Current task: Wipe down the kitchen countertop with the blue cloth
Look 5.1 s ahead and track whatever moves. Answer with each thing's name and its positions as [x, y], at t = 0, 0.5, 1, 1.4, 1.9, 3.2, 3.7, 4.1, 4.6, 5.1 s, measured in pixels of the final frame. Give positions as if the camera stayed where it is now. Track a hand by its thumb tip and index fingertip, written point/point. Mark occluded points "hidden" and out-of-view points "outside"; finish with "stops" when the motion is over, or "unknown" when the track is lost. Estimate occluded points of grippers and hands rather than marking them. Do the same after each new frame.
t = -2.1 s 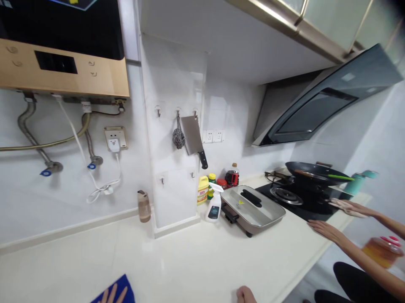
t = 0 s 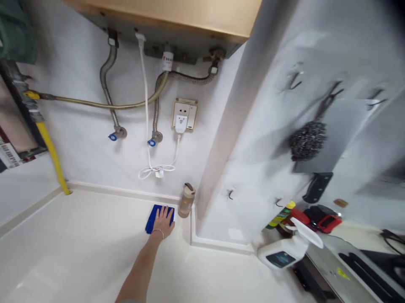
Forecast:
blue cloth: [160, 220] [155, 261] outside outside outside outside outside outside outside outside
left hand: [173, 223]/[173, 210] [172, 266]/[174, 245] outside outside outside unknown

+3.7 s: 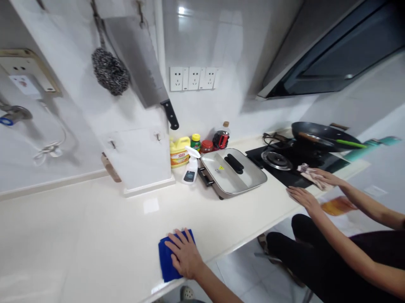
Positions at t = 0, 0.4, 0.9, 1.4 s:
blue cloth: [177, 255] [231, 228] [191, 256] [170, 269]
right hand: [173, 257]/[166, 242] [226, 227]/[220, 215] [184, 259]/[182, 239] [168, 272]/[157, 257]

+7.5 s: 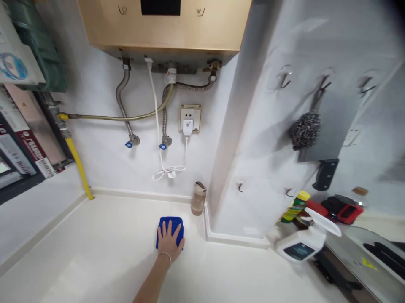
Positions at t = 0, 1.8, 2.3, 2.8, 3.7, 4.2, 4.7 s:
blue cloth: [170, 233] [192, 247] [194, 226] [196, 259] outside outside outside
left hand: [183, 240]/[180, 225] [204, 253]/[202, 236] [204, 231]/[202, 219] [209, 278]/[208, 255] outside outside outside/[259, 294]

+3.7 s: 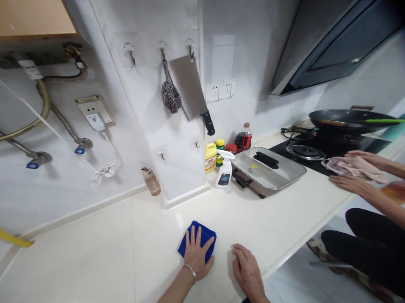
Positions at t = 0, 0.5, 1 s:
left hand: [211, 258]/[212, 237] [187, 268]/[208, 261] [216, 243]/[205, 223]

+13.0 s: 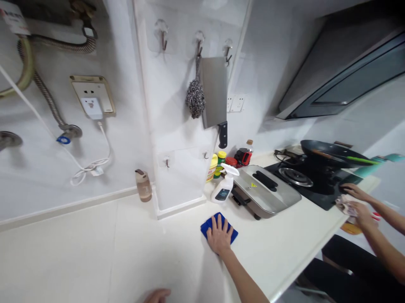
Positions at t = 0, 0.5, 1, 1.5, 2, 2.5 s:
blue cloth: [219, 231] [206, 223] [172, 255] [181, 298] [182, 294] [181, 301]
right hand: [211, 230]/[214, 218] [194, 221]/[198, 211] [168, 271]/[159, 250] [191, 280]/[188, 263] [193, 298]/[190, 274] [188, 284]/[184, 271]

